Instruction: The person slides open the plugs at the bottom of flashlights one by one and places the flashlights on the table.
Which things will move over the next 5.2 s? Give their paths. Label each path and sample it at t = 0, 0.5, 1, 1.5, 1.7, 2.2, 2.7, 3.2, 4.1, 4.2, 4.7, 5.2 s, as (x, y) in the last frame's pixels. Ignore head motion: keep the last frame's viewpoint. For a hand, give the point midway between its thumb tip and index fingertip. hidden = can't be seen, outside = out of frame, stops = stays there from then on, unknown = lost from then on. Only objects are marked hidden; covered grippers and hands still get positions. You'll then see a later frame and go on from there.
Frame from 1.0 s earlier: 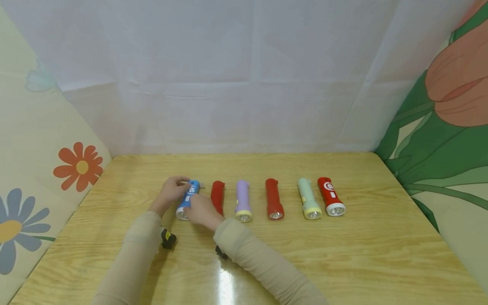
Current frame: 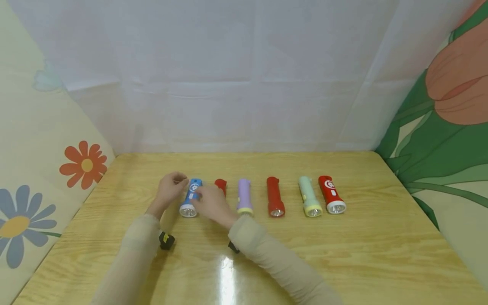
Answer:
plain red flashlight: (220, 186) (220, 186) (220, 186) (220, 186) (220, 186) (220, 186) (220, 186) (220, 186) (214, 198) stops
left hand: (187, 180) (189, 180) (194, 184) (196, 186) (196, 185) (202, 183) (209, 179) (212, 179) (217, 181) stops
right hand: (194, 201) (206, 196) (218, 201) (231, 202) (233, 203) (229, 205) (222, 210) (220, 215) stops

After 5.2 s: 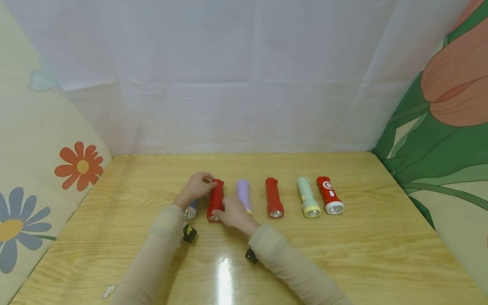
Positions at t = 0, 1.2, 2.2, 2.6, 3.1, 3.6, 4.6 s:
left hand: (216, 184) (212, 179) (212, 177) (211, 173) stops
right hand: (217, 215) (215, 213) (214, 210) (214, 210) (216, 210) (216, 210) (218, 194)

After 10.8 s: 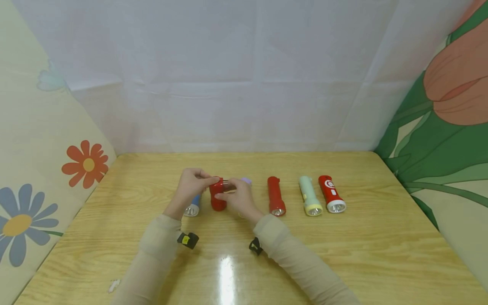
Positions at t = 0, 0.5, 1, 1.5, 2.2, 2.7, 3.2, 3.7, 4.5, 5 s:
right hand: (218, 192) (218, 192) (219, 192) (219, 192) (219, 191) (219, 189) (218, 187) (218, 189) (218, 204) (218, 207)

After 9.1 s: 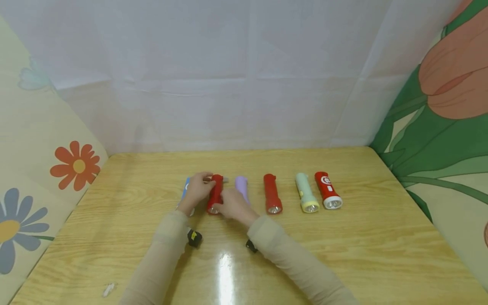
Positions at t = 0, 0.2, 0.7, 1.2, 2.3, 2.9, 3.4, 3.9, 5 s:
left hand: (214, 178) (214, 178) (210, 181) (210, 186) (220, 182) (228, 177) (235, 177) (238, 179) (240, 178)
right hand: (216, 208) (217, 203) (225, 201) (241, 203) (252, 203) (251, 204) (249, 206) (248, 210) (249, 213)

